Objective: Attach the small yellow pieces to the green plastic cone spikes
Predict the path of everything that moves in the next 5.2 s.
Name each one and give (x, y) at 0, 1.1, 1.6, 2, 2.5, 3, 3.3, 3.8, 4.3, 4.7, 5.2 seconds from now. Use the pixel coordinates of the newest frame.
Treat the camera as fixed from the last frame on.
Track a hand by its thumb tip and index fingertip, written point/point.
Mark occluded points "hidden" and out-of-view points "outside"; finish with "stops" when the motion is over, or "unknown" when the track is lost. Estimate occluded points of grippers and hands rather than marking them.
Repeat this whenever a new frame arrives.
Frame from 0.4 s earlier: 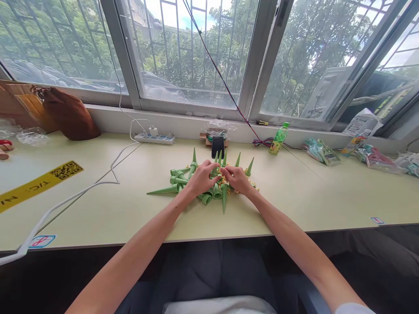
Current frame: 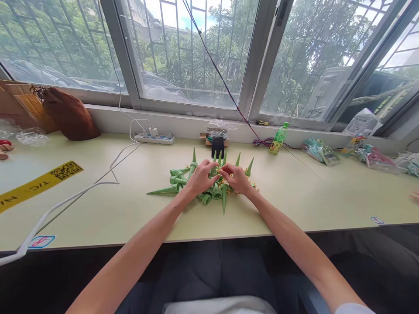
right hand: (219, 171)/(221, 174) (220, 171)/(222, 175) (221, 170)/(225, 178) (220, 171)/(221, 173) (221, 170)/(223, 176) (221, 169)/(221, 174) (221, 170)/(222, 173) (221, 170)/(223, 174) (222, 168)/(224, 174) (227, 163)/(225, 169) (225, 164)/(222, 165)

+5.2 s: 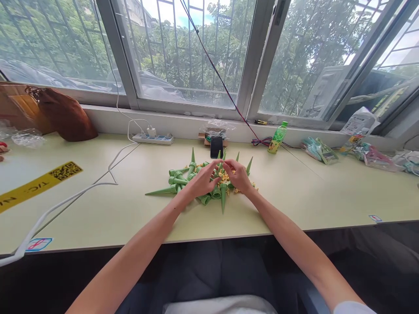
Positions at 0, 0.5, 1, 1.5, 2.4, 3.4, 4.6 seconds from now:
green plastic cone spike: (219, 166) (214, 161) (213, 163) (223, 163) (253, 167) stops
left hand: (220, 178)/(225, 162) (218, 172)/(221, 164) (221, 175)/(219, 165) (222, 183)/(228, 166) (220, 176)/(223, 174) (221, 176)/(222, 175) (218, 169)/(219, 169)
right hand: (224, 164)/(221, 165) (231, 163)/(228, 166) (230, 166)/(229, 170) (226, 164)/(224, 160) (253, 153)/(253, 156) (252, 159)/(254, 164) (225, 169)/(222, 167)

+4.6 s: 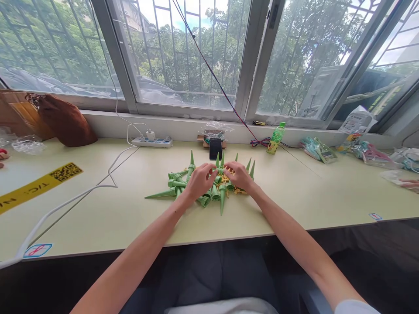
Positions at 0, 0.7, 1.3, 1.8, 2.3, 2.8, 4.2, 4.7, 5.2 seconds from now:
green plastic cone spike: hidden hidden hidden (217, 174) (219, 174) (215, 164) (208, 162) stops
right hand: (224, 170)/(222, 168) (221, 174)/(217, 172) (221, 174)/(219, 172) (222, 174)/(220, 174) (224, 175)/(223, 173) (222, 169)/(221, 166) (245, 173)/(238, 179) (244, 170)/(235, 175) (251, 183)/(249, 185)

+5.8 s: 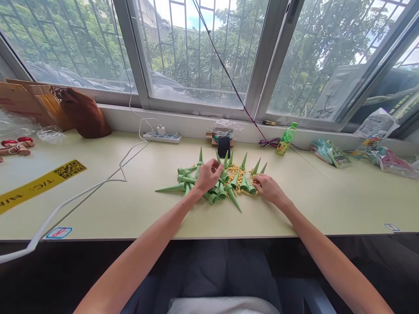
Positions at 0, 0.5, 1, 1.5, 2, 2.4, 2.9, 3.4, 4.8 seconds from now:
small yellow plastic piece: hidden hidden (232, 162) (230, 168) (227, 170) (227, 170) (227, 169) (230, 169) (230, 170)
left hand: (224, 164)/(219, 170) (225, 165)/(219, 171) (224, 165)/(219, 171) (224, 164)/(218, 168) (225, 165)/(218, 168) (225, 164)/(218, 167) (225, 165)/(219, 168) (229, 172)/(224, 164) (230, 174)/(224, 166)
right hand: (254, 183)/(254, 186) (251, 178)/(250, 183) (235, 164)/(232, 165) (233, 171)/(231, 174) (230, 172)/(228, 175) (229, 172)/(227, 175) (230, 172)/(228, 176) (232, 171)/(230, 176) (233, 170)/(233, 178)

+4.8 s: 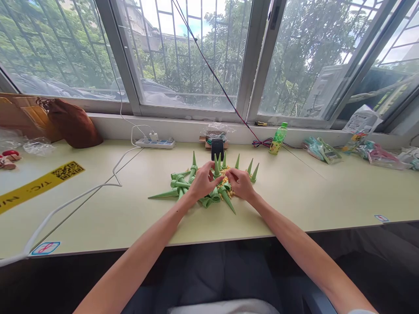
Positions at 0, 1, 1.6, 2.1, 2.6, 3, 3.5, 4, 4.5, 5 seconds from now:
left hand: (224, 177)/(218, 169) (223, 176)/(218, 170) (222, 173)/(216, 172) (220, 173)/(215, 173) (221, 172)/(217, 172) (222, 172)/(218, 172) (220, 178)/(221, 171) (216, 174)/(221, 172) (221, 170)/(220, 175) (223, 173)/(222, 173)

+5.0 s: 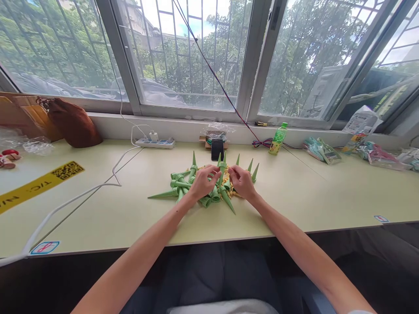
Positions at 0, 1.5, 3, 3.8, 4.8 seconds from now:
left hand: (223, 173)/(222, 173) (221, 168)/(221, 175) (221, 169)/(223, 175) (227, 180)/(222, 167) (218, 166)/(218, 171)

